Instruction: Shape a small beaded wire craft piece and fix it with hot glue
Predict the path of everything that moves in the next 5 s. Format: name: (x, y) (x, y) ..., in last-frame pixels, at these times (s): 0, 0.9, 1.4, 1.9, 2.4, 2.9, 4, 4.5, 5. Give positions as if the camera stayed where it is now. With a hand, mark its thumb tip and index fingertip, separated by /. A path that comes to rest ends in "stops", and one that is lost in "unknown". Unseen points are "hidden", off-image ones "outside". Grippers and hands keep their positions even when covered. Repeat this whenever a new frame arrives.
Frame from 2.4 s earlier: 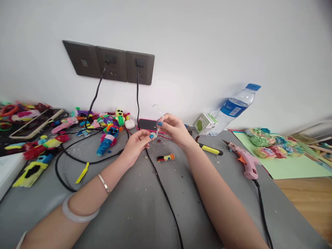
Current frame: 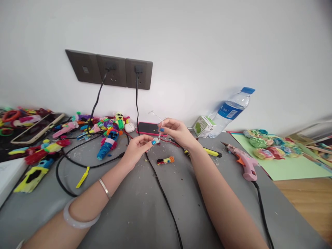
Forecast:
pink hot glue gun: (245, 161) (245, 161) (245, 161) (259, 156) (274, 150) (196, 130) (182, 143) stops
right hand: (161, 129)/(160, 127) (161, 127)/(162, 127) (182, 117)/(179, 117) unknown

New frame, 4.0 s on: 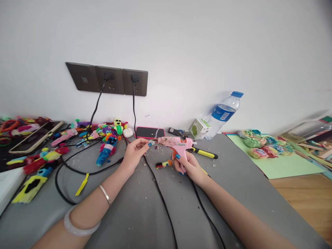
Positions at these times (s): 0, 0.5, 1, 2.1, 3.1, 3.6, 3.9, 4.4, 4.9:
silver beaded wire craft piece: (157, 133) (157, 133) (157, 133) (155, 132) (152, 132) (155, 132) (156, 132) (161, 138) (160, 135)
pink hot glue gun: (178, 146) (178, 146) (178, 147) (179, 146) (203, 137) (239, 153) (240, 158) stops
right hand: (176, 154)/(180, 166) (175, 154)/(176, 162) (175, 154)/(176, 163) (175, 154)/(177, 163) (199, 142)/(189, 148) (236, 152)/(246, 169) (240, 157)/(258, 166) (184, 137)/(182, 140) (166, 132)/(166, 134)

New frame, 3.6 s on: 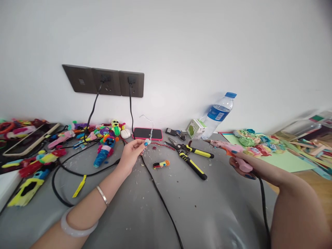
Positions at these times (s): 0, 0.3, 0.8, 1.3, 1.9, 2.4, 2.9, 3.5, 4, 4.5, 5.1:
silver beaded wire craft piece: (151, 133) (153, 133) (158, 138) (157, 136) (155, 137) (154, 139) (155, 140) (157, 140) (157, 143) stops
pink hot glue gun: (233, 151) (234, 157) stops
left hand: (148, 144)/(147, 144) (149, 145)/(148, 145) (151, 149)/(150, 149) (146, 141)/(144, 143) (145, 140)/(143, 142) (144, 139)/(143, 141) (147, 142)/(145, 143) (150, 145)/(147, 146) (153, 149)/(149, 152) (154, 152)/(149, 155) (155, 155)/(151, 155)
right hand: (230, 151)/(240, 167) (235, 156)/(252, 164) (180, 137)/(178, 140) (162, 133)/(163, 135) (161, 134)/(161, 136) (160, 135)/(161, 137) (160, 135)/(161, 138) (160, 135)/(161, 138) (158, 136)/(159, 138) (154, 139)/(156, 141) (152, 141)/(153, 142)

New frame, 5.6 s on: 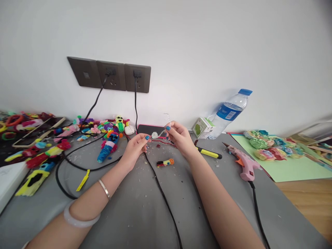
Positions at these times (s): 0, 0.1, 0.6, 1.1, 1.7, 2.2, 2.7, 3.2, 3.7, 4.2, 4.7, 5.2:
silver beaded wire craft piece: (162, 132) (162, 132) (159, 136) (159, 139) stops
left hand: (151, 137)/(150, 139) (151, 137)/(149, 139) (151, 139)/(149, 140) (154, 145)/(153, 144) (156, 148)/(155, 148) (156, 149)/(156, 149) (158, 149)/(156, 149) (157, 148)/(156, 149) (156, 148)/(155, 149) stops
right hand: (166, 127)/(167, 130) (166, 127)/(167, 130) (162, 131)/(163, 134) (161, 132)/(161, 135) (158, 135)/(159, 137) (158, 137)/(158, 138) (157, 137)/(157, 139) (157, 136)/(157, 139) (157, 136)/(157, 138) (156, 135)/(156, 139) stops

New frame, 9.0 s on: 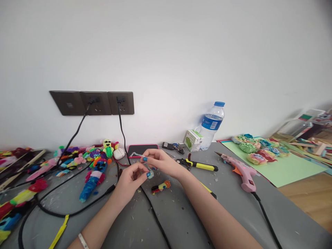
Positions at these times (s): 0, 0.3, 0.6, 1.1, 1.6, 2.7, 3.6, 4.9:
silver beaded wire craft piece: (147, 164) (146, 164) (146, 164) (148, 162) (149, 161) (149, 157) (148, 158) (147, 162)
left hand: (147, 172)/(147, 175) (148, 172)/(147, 175) (147, 172)/(147, 174) (147, 172)/(146, 173) (147, 171)/(145, 172) (143, 163)/(141, 164) (143, 167)/(139, 171) (148, 175)/(143, 177)
right hand: (142, 158)/(142, 163) (142, 158)/(142, 163) (142, 158)/(142, 163) (144, 154)/(147, 159) (147, 151)/(149, 156) (150, 147)/(153, 152) (148, 148)/(151, 153) (144, 156)/(145, 162)

